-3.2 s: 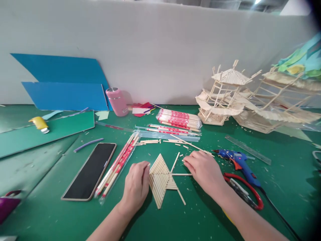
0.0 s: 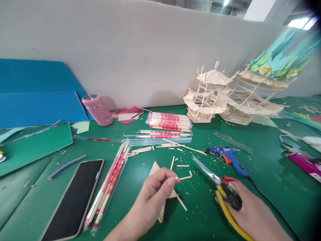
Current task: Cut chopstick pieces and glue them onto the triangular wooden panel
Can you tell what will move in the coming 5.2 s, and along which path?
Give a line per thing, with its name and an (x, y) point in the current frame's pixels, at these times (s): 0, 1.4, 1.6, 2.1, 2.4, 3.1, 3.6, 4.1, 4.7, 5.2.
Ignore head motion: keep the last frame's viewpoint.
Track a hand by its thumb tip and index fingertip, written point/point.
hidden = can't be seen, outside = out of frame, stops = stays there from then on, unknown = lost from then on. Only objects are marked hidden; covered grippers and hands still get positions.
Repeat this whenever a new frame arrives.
scissors with red and yellow handles: (224, 189) (231, 189) stops
short chopstick piece: (177, 181) hidden hidden (173, 213) (173, 203) (171, 200) (174, 198) stops
right hand: (219, 197)/(224, 187) (215, 190)/(212, 182) (210, 197)/(205, 188) (179, 221)/(173, 219) (182, 203)/(178, 203) (179, 202)/(174, 201) (179, 200)/(175, 189) (184, 200)/(179, 198) (183, 200)/(179, 199) (188, 198)/(181, 193)

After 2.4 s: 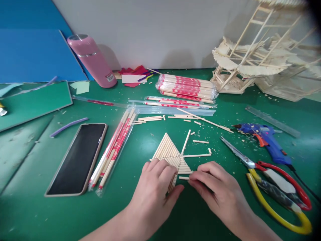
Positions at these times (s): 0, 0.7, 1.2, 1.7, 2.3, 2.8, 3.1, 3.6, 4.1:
short chopstick piece: (184, 178) (182, 175) (186, 173) (185, 172) (182, 173) (183, 172) (183, 172) (184, 173) (192, 189)
left hand: (176, 183)/(177, 180) (176, 175)/(177, 178) (176, 174)/(181, 179) (176, 173)/(179, 180) (174, 172)/(177, 175) (174, 172)/(178, 175) (174, 171)/(178, 174) (175, 172)/(178, 175) (186, 190)/(195, 189)
right hand: (196, 180)/(190, 180) (192, 179)/(186, 176) (192, 176)/(189, 165) (198, 177)/(192, 175) (196, 177)/(192, 175) (204, 176)/(197, 170) (203, 176)/(196, 170) (195, 175)/(191, 175) (219, 188)/(216, 188)

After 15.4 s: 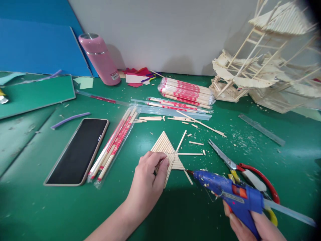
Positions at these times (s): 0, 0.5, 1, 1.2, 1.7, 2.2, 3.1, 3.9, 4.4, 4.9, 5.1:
short chopstick piece: hidden hidden hidden (166, 158) (172, 165) (177, 170) (174, 170) stops
left hand: (167, 160)/(170, 164) (168, 162)/(170, 164) (166, 162)/(171, 160) (166, 163)/(172, 158) (181, 189)/(185, 171) (164, 164)/(170, 160) (167, 168)/(172, 170) stops

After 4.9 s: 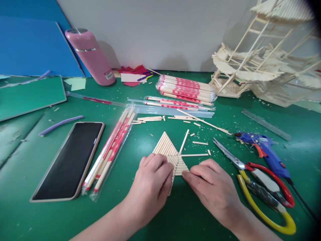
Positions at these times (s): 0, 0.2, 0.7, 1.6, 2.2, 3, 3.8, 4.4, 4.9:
left hand: (170, 171)/(177, 173) (170, 171)/(177, 173) (171, 171)/(177, 174) (174, 176)/(176, 174) stops
right hand: (189, 177)/(182, 177) (188, 177)/(182, 176) (188, 177)/(181, 176) (198, 179)/(194, 177) (196, 179)/(193, 179) (198, 179)/(194, 179) (205, 180)/(198, 173) (201, 183)/(192, 178) (200, 185)/(192, 178)

